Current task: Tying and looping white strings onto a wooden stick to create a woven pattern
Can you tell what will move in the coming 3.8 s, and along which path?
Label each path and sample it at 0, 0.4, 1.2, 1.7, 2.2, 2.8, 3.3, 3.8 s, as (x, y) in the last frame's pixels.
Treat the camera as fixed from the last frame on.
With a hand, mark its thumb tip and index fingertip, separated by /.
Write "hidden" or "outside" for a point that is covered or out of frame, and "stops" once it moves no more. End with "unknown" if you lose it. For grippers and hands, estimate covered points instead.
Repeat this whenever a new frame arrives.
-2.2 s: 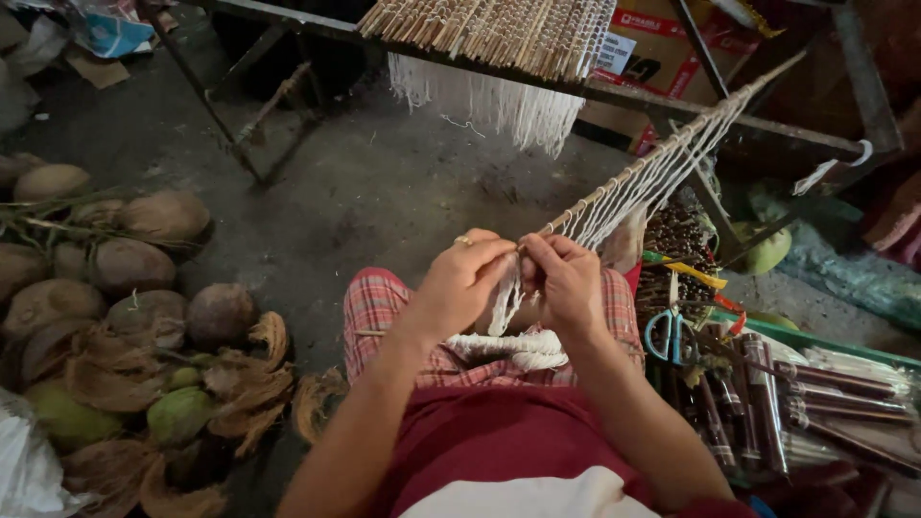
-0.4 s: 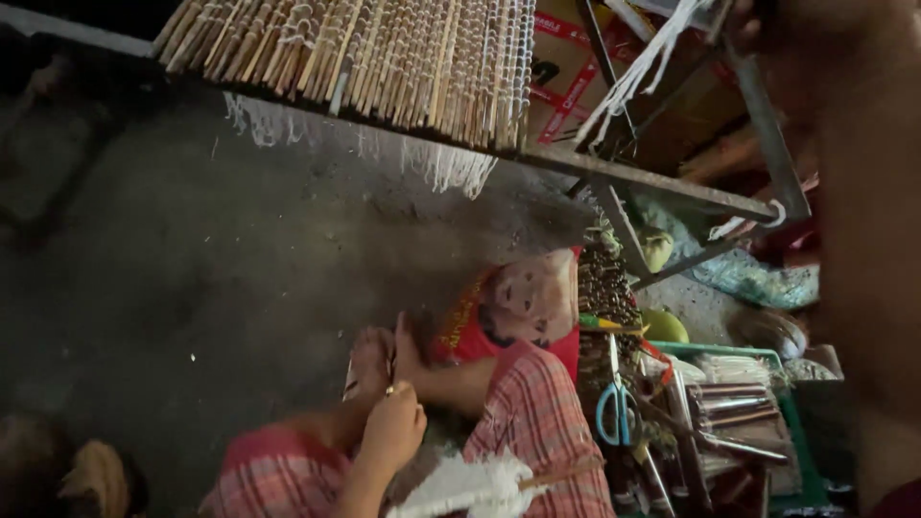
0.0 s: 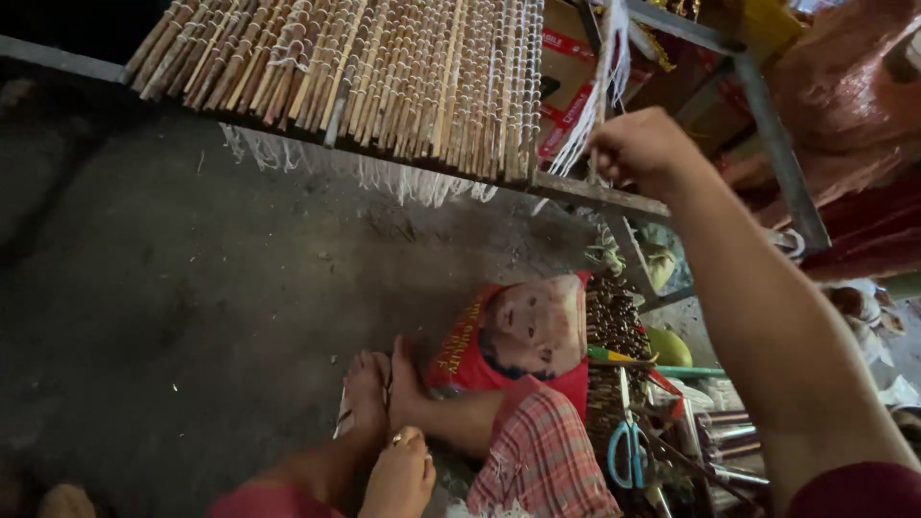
wooden stick with spaced hanging white strings: (604, 69) (551, 77) (540, 79) (550, 91) (550, 91) hidden hidden hidden
left hand: (429, 458)/(424, 462) (430, 464)/(422, 460) (429, 458)/(423, 452) (423, 445)/(420, 444) (420, 512)/outside (424, 513)/(418, 507) (452, 517)/outside (441, 513)/(434, 516)
right hand: (595, 145)/(592, 156) (553, 151)/(558, 168) (553, 149)/(543, 149) (607, 444)/(599, 431) outside outside (656, 421)/(657, 414) (604, 320)/(601, 314)

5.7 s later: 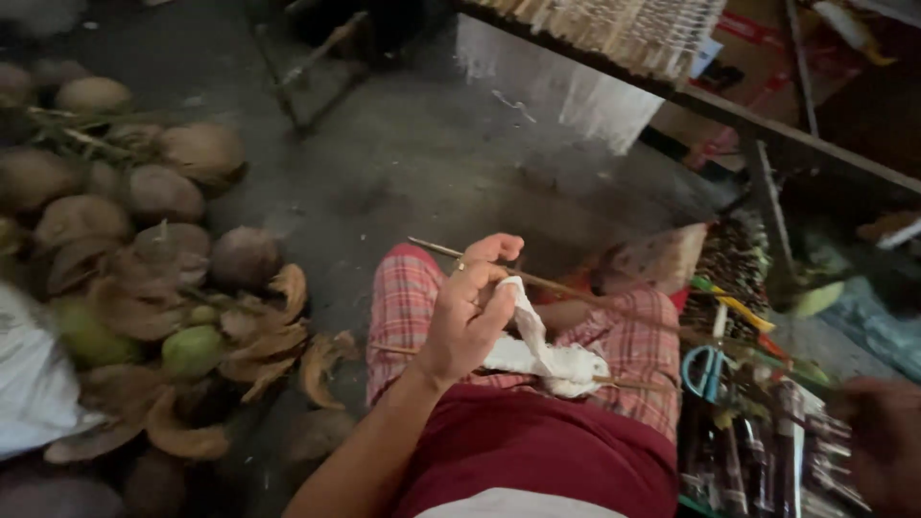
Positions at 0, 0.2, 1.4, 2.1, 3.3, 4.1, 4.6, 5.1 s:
long thin brown stick: (612, 307) (581, 345) (553, 361) (566, 369) (637, 228) (638, 257) (592, 231) (528, 245)
small bunch of white string loops: (527, 317) (509, 311) (430, 310) (490, 315) (550, 277) (581, 275) (549, 247) (493, 260)
left hand: (515, 290)/(515, 298) (516, 308)/(513, 319) (415, 273)/(424, 295) (496, 313)/(499, 312) (501, 314)/(505, 317) (436, 328)/(444, 328) (487, 318)/(491, 314) (433, 295)/(426, 296)
right hand: (821, 388)/(801, 401) (687, 434)/(673, 411) (664, 441)/(653, 424) (644, 436)/(636, 431) (575, 282)/(575, 274) (602, 278)/(590, 269) (553, 253)/(550, 251) (532, 297)/(533, 299)

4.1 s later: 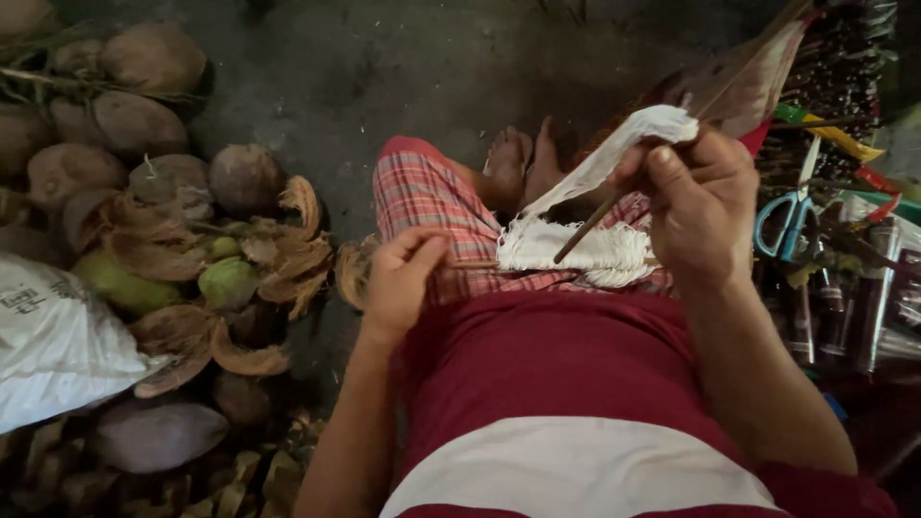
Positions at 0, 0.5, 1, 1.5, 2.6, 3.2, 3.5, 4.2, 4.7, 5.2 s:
long thin brown stick: (708, 104) (633, 73) (547, 104) (559, 99) (614, 83) (645, 184) (650, 201) (586, 251) (588, 255) outside
small bunch of white string loops: (619, 147) (571, 110) (504, 134) (516, 136) (617, 164) (672, 239) (689, 262) (632, 275) (616, 281) (666, 80)
left hand: (443, 239)/(453, 236) (501, 218)/(507, 210) (437, 194)/(429, 196) (441, 185)/(439, 191) (516, 204)/(546, 189) (341, 213)/(356, 200) (302, 238)/(298, 194) (270, 256)/(263, 195) (413, 258)/(427, 227) (523, 266)/(536, 265)
right hand: (650, 145)/(632, 135) (577, 119)/(573, 116) (560, 169)/(561, 171) (548, 166)/(551, 172) (598, 285)/(580, 277) unknown

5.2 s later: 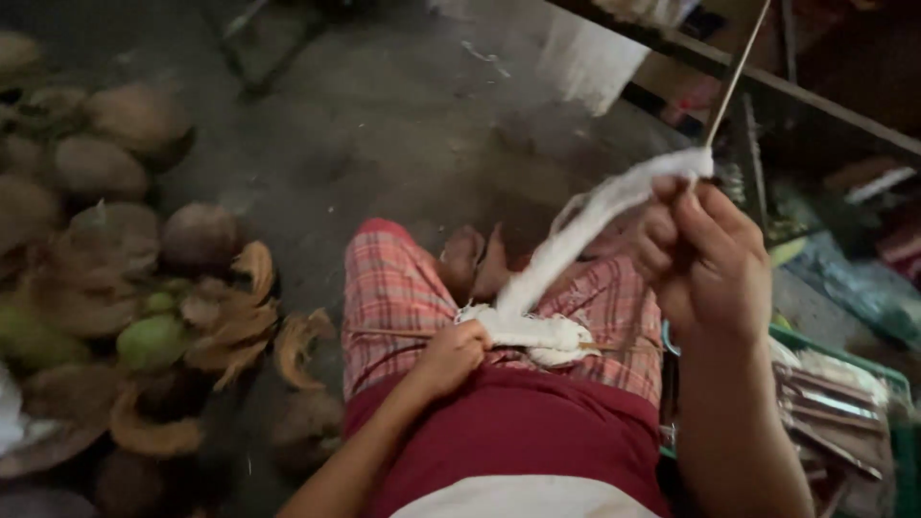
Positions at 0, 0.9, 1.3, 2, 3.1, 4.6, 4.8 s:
long thin brown stick: (707, 151) (556, 186) (590, 339) (465, 445) (571, 177) (468, 271) (464, 272)
small bunch of white string loops: (604, 204) (556, 222) (487, 332) (408, 331) (554, 226) (500, 283) (495, 278)
left hand: (482, 343)/(493, 344) (544, 368)/(548, 346) (464, 292)/(514, 295) (370, 210)/(390, 218) (500, 330)/(511, 323) (472, 283)/(439, 309) (470, 280)/(438, 298)
right hand: (675, 199)/(667, 200) (563, 230)/(536, 231) (503, 378)/(517, 367) (472, 444)/(505, 442) (547, 242)/(550, 248) (608, 236)/(589, 230) (641, 234)/(622, 245)

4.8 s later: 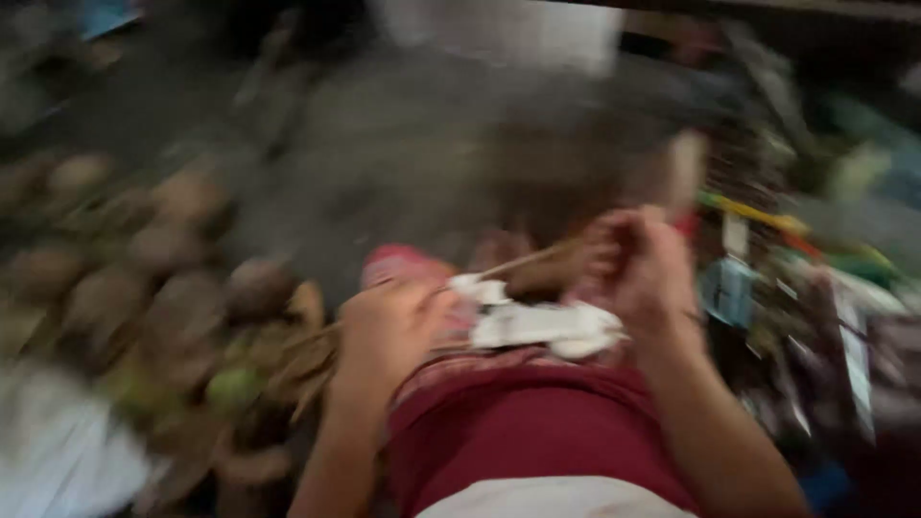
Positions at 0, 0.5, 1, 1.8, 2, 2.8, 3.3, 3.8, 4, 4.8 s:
small bunch of white string loops: (475, 289) (465, 286) (499, 279) (489, 273) (491, 278) (484, 290) (486, 294) (492, 291) (494, 293) (486, 294)
left hand: (449, 296)/(423, 319) (459, 298)/(443, 309) (466, 312)/(471, 320) (480, 290)/(444, 311) (486, 291)/(449, 314) (481, 280)/(456, 306) (477, 282)/(451, 312) (477, 282)/(447, 318) (477, 281)/(450, 317) (489, 291)/(449, 317)
right hand: (630, 211)/(611, 226) (608, 229)/(602, 223) (537, 256)/(529, 269) (519, 264)/(524, 253) (505, 283)/(498, 278) (533, 256)/(531, 251) (500, 296)/(506, 289) (511, 276)/(511, 280) (516, 271)/(516, 277) (514, 277)/(511, 283)

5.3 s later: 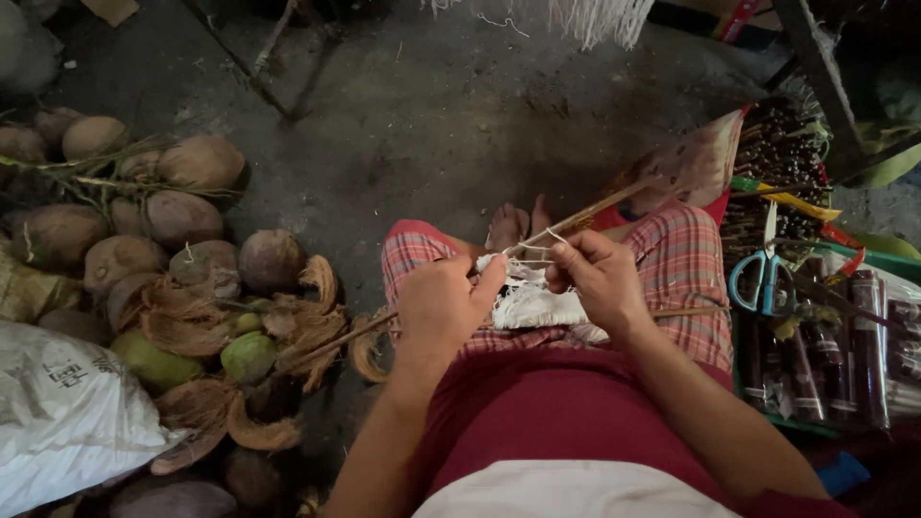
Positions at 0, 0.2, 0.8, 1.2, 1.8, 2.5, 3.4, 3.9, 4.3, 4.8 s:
small bunch of white string loops: (509, 268) (514, 267) (510, 266) (509, 265) (509, 265) (514, 270) (518, 274) (512, 270) (518, 270) (530, 274)
right hand: (554, 246)/(553, 256) (564, 240)/(557, 255) (531, 276)/(539, 267) (544, 260)/(540, 271) (535, 267)/(535, 267) (533, 254)/(528, 270) (505, 288)/(518, 303) (540, 265)/(540, 254) (556, 251)/(563, 258) (598, 256)/(590, 267)

